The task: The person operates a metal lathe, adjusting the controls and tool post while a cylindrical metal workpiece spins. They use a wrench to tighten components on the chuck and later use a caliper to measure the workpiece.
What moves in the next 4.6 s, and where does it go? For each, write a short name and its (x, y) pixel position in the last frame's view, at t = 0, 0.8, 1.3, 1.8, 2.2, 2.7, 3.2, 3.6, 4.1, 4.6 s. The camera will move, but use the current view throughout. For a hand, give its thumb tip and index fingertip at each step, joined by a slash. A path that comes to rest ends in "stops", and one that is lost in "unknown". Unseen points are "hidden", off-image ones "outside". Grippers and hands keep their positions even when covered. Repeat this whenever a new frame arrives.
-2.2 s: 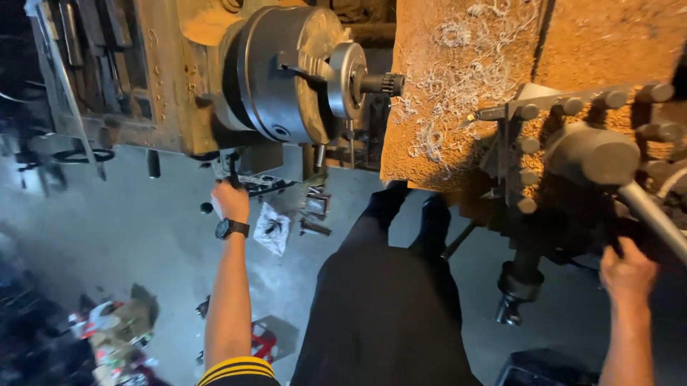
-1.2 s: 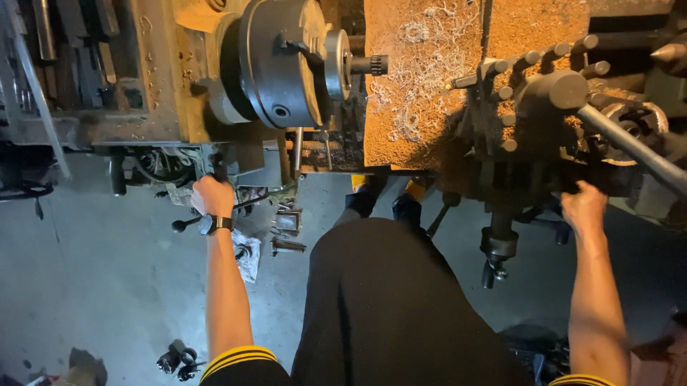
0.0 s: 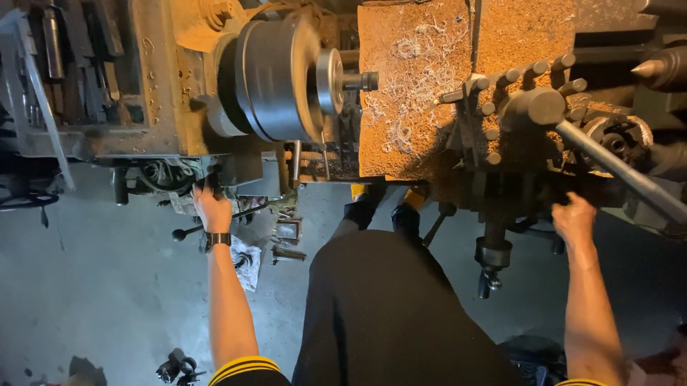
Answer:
T-handle chuck key: (325, 162) (325, 162) (325, 162) (315, 179) (305, 195) (145, 166) outside outside (227, 81) (229, 76)
left hand: (215, 194)/(211, 176) (216, 194)/(213, 180) (214, 193)/(198, 184) (322, 171)/(321, 175) (306, 213)/(302, 212) (137, 119)/(140, 133) outside outside (210, 85)/(196, 59) (254, 74)/(205, 56)
right hand: (556, 205)/(567, 190) (555, 205)/(567, 191) (557, 207)/(560, 206) (568, 219)/(580, 227) (567, 215)/(577, 215) (561, 214)/(567, 212) (551, 226)/(586, 208) (504, 263)/(519, 259) (264, 37)/(236, 11) outside

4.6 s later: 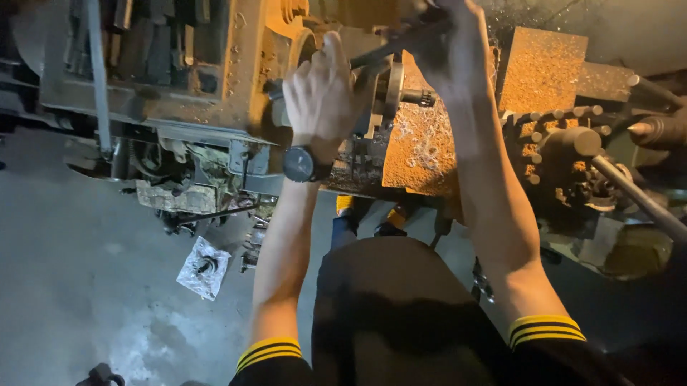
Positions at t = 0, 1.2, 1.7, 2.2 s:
T-handle chuck key: (352, 62) (356, 67) (338, 70) (361, 66)
left hand: (382, 65)/(331, 39) (385, 76)/(346, 22) (330, 78)/(300, 65) (374, 83)/(341, 39)
right hand: outside (459, 144)/(458, 128) unknown

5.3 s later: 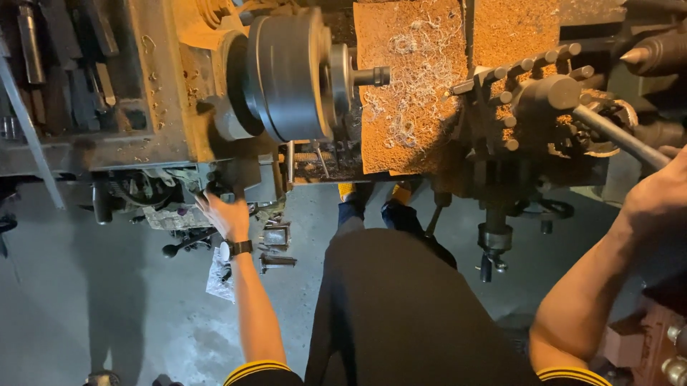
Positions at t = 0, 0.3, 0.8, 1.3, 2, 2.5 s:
tool post with long locking handle: hidden (548, 96) (547, 98) (516, 94) (455, 65) (465, 70)
cross-slide crank handle: (492, 263) (492, 263) (492, 263) (492, 263) (496, 273) (478, 267)
left hand: (238, 187)/(215, 187) (239, 190)/(208, 184) (221, 205)/(210, 191) (319, 254)/(315, 260) (340, 301)/(336, 313) (368, 295)/(362, 291)

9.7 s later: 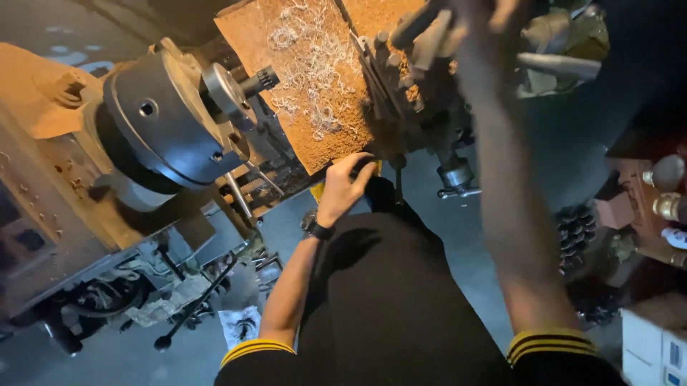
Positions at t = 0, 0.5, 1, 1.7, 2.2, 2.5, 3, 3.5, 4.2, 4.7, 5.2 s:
T-handle tool post wrench: (424, 24) (406, 42) (443, 28) (395, 48) (395, 48) (395, 48) hidden hidden hidden hidden hidden
dark lathe cutting tool: (371, 75) (371, 75) (371, 75) (350, 74) (333, 170) (348, 207) (300, 256) outside outside outside hidden
steel cutting tool with brazed tip: hidden hidden hidden hidden hidden hidden hidden outside (136, 381) (123, 377) (136, 382)
left hand: (374, 164)/(373, 157) (356, 58)/(343, 22) (461, 135)/(422, 131) (349, 76)/(346, 65) (350, 172)/(337, 175) (345, 239)/(332, 212) outside outside outside/(125, 365) (120, 382)/(122, 373) outside/(130, 372)
right hand: outside (407, 58)/(414, 28) (540, 14)/outside (559, 151)/(544, 149) (380, 196)/(374, 175) (371, 216)/(368, 204) (304, 275)/(307, 261) outside outside outside outside

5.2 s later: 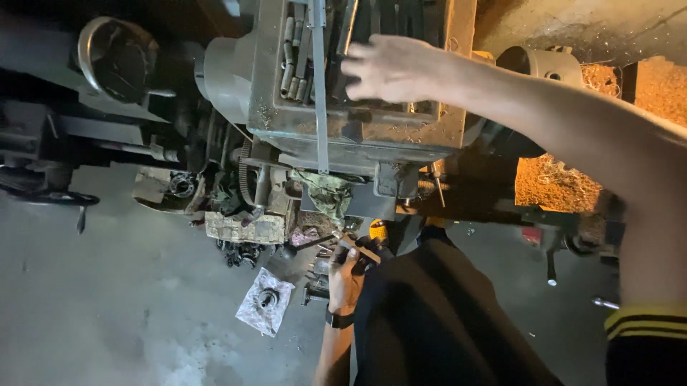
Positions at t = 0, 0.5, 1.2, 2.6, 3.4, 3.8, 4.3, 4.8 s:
steel cutting tool with brazed tip: (359, 248) (370, 216) (368, 234) (418, 227) (594, 326) (642, 372) (658, 360) (627, 258)
flat dark metal shim: hidden hidden hidden (484, 240) (609, 352) outside (663, 383) (638, 275)
left hand: (353, 251)/(354, 238) (371, 221)/(368, 209) (362, 232)/(367, 220) (422, 225)/(426, 220) (596, 336)/(590, 331) (631, 375)/(632, 374) (652, 365)/(649, 365) (632, 260)/(626, 250)
right hand: (374, 92)/(361, 87) (400, 202)/(406, 193) (408, 136)/(395, 130) (494, 252)/(499, 250) (602, 351)/(612, 343) outside (662, 385)/(660, 376) (629, 274)/(638, 271)

